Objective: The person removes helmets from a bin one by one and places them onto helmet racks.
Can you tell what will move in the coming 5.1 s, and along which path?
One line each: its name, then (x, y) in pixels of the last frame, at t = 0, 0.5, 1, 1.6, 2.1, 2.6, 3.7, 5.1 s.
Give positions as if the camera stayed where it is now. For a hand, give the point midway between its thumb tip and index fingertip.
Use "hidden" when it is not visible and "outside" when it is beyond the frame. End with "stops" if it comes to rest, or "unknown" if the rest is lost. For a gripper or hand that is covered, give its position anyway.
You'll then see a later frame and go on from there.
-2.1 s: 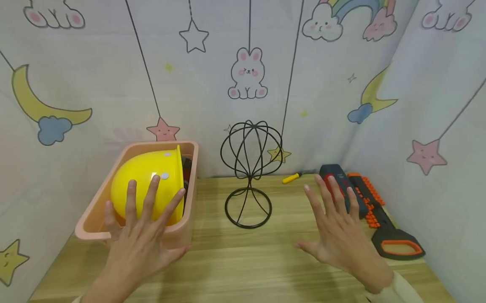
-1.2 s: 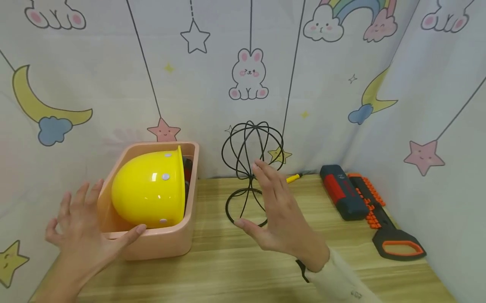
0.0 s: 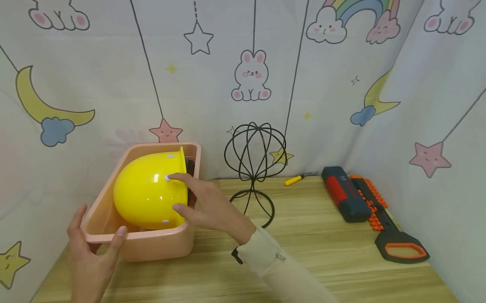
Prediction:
yellow hard hat: (152, 189) (152, 189) (152, 189) (152, 186) (153, 175) (162, 162) (226, 111) (266, 120)
right hand: (170, 192) (165, 192) (165, 185) (165, 181) (173, 168) (193, 157) (267, 133) (293, 149)

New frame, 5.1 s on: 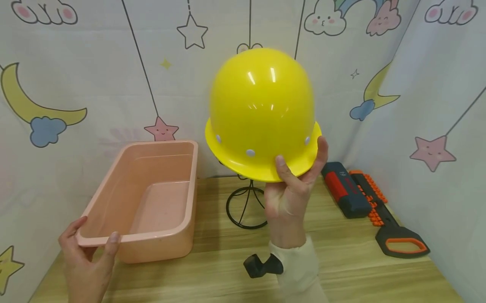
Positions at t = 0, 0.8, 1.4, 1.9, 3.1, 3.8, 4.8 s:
yellow hard hat: (263, 116) (254, 144) (255, 145) (254, 145) stops
right hand: (292, 146) (273, 167) (270, 172) (272, 176) (271, 190) (275, 187) (279, 186)

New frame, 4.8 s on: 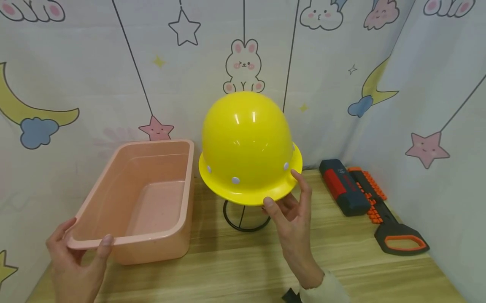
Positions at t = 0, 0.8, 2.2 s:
right hand: (275, 185) (270, 188) (273, 202)

